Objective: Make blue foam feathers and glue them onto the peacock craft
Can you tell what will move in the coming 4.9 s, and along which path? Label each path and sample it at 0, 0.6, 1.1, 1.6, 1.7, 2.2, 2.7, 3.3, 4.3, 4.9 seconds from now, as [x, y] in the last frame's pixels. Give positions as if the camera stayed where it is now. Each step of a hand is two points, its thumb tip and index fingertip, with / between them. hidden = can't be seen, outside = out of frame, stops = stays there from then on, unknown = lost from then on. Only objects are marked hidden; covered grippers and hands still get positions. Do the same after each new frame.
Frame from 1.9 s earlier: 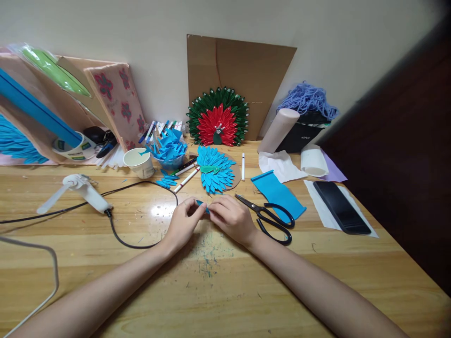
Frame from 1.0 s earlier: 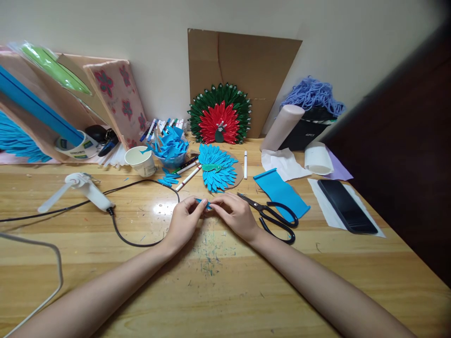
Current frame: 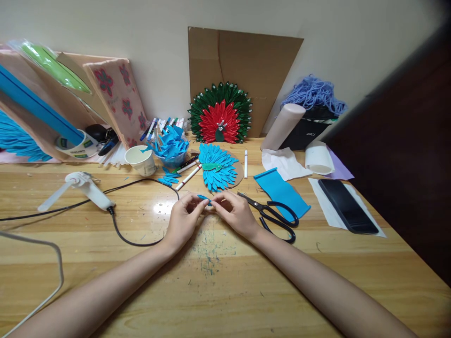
small blue foam piece: [205, 199] [207, 201] [208, 204] [207, 202] [207, 201] [207, 203] [205, 205] [207, 203] [212, 205] [213, 204]
left hand: [209, 201]/[207, 204] [209, 203]/[208, 208] [206, 199]/[206, 202] [211, 203]/[208, 210] [211, 204]/[209, 210] [207, 203]/[208, 212] [210, 202]/[207, 211] [208, 201]/[208, 207] [209, 208]/[216, 202] [211, 210]/[217, 201]
right hand: [213, 203]/[212, 203] [214, 206]/[214, 207] [215, 206]/[215, 208] [215, 205]/[213, 206] [215, 205]/[214, 206] [215, 209]/[213, 213] [213, 209]/[212, 214] [212, 203]/[213, 206] stops

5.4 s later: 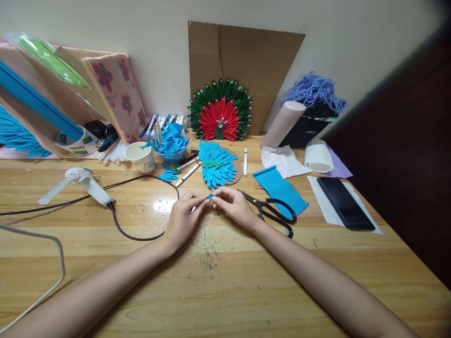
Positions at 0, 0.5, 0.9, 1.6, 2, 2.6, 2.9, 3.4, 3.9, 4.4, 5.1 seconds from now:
small blue foam piece: [210, 196] [210, 195] [210, 196] [205, 201] [203, 200] [202, 202] [203, 200] [203, 201] [202, 202] [202, 202] [202, 196]
left hand: [209, 203]/[215, 197] [208, 201]/[215, 197] [209, 201]/[215, 199] [208, 201]/[209, 205] [207, 200]/[206, 205] [208, 200]/[208, 204] [209, 199]/[209, 203] [210, 202]/[209, 205] [210, 202]/[208, 207] [207, 202]/[206, 207] [209, 199]/[207, 198]
right hand: [212, 199]/[212, 200] [213, 198]/[212, 199] [213, 197]/[213, 195] [213, 198]/[213, 200] [212, 204]/[208, 199] [213, 201]/[210, 202] [214, 199]/[212, 200] [213, 199]/[212, 199] [213, 205]/[212, 206] [211, 208]/[210, 207] [213, 198]/[212, 200]

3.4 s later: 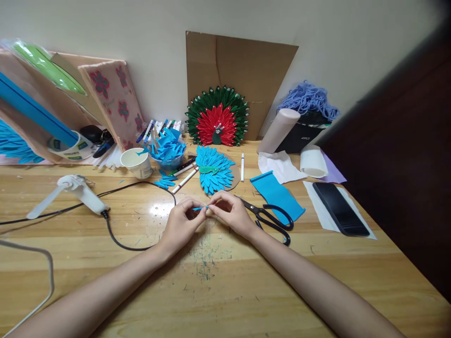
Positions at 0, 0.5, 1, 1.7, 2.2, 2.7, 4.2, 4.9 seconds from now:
left hand: [207, 210]/[206, 212] [207, 210]/[205, 215] [204, 210]/[203, 215] [206, 207]/[204, 205] [206, 208]/[205, 208] [202, 201]/[204, 213] [206, 207]/[203, 211] [196, 202]/[197, 213]
right hand: [210, 207]/[209, 207] [210, 213]/[209, 214] [208, 216]/[207, 215] [210, 206]/[209, 207] [210, 208]/[210, 211] [215, 203]/[212, 208] [215, 199]/[214, 205] [209, 215]/[204, 213]

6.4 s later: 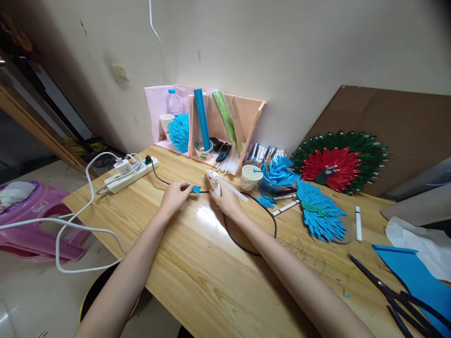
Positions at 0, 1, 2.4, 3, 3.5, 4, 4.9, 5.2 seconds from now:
small blue foam piece: [196, 190] [207, 198] [208, 196] [209, 196] [203, 192] [215, 203] [343, 243] [354, 252]
white hot glue gun: [215, 183] [234, 208] [237, 209] [237, 209] [240, 197] [244, 193] [252, 186] [252, 186]
left hand: [195, 186]/[194, 193] [208, 193]/[205, 198] [208, 193]/[207, 197] [209, 193]/[206, 198] [203, 188]/[200, 195] [216, 198]/[213, 202] [343, 238]/[332, 240] [356, 247]/[343, 248]
right hand: [212, 191]/[210, 186] [231, 216]/[225, 212] [232, 218]/[227, 219] [232, 218]/[227, 215] [232, 205]/[227, 206] unknown

